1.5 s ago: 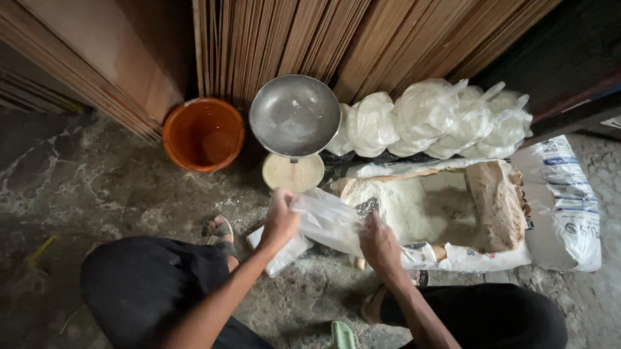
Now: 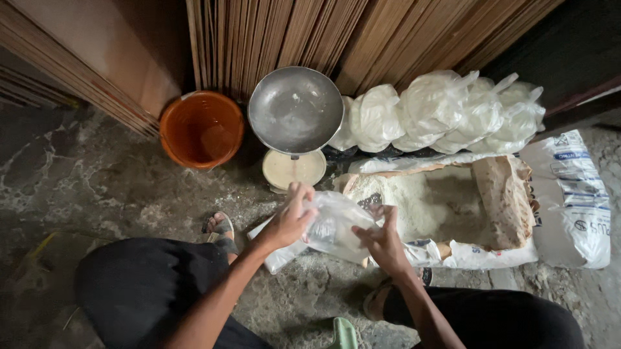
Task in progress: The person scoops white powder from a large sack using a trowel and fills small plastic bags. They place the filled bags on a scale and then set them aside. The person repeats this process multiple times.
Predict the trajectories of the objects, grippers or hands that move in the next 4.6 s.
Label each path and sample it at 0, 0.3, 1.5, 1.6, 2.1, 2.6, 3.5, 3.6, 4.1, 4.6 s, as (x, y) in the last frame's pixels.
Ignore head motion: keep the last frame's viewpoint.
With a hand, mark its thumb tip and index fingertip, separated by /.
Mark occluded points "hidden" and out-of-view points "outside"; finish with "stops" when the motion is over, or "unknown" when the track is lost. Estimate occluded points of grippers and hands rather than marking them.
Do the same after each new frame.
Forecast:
clear empty plastic bag: (337, 225) (333, 224) (333, 234) (337, 234) (336, 238) (325, 251) (321, 236) (316, 230) stops
left hand: (312, 210)/(308, 203) (307, 218)/(311, 222) (301, 229)/(303, 221) (307, 232)/(312, 222) (309, 246)/(302, 232) (300, 246)/(306, 234) (317, 235)/(315, 226) (319, 242)/(316, 229) (308, 250)/(309, 248) (308, 230)/(311, 214)
right hand: (353, 229)/(375, 216) (362, 235)/(350, 235) (366, 253)/(357, 230) (368, 253)/(359, 230) (373, 246)/(359, 235) (345, 267)/(341, 245) (338, 244)/(342, 246) (335, 245)/(338, 248) (332, 242)/(331, 252) (331, 243)/(325, 253)

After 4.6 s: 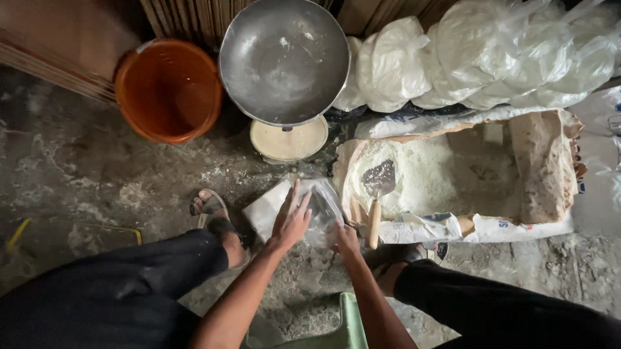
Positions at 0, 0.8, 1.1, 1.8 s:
metal trowel with wooden handle: (377, 192) (386, 191) (406, 201) (448, 188)
left hand: (310, 211)/(312, 192) (314, 212)/(317, 188) (317, 208)/(317, 184) (319, 206)/(321, 184)
right hand: (337, 219)/(330, 230) (377, 223)/(392, 217) (397, 233)/(403, 240) (429, 210)/(439, 206)

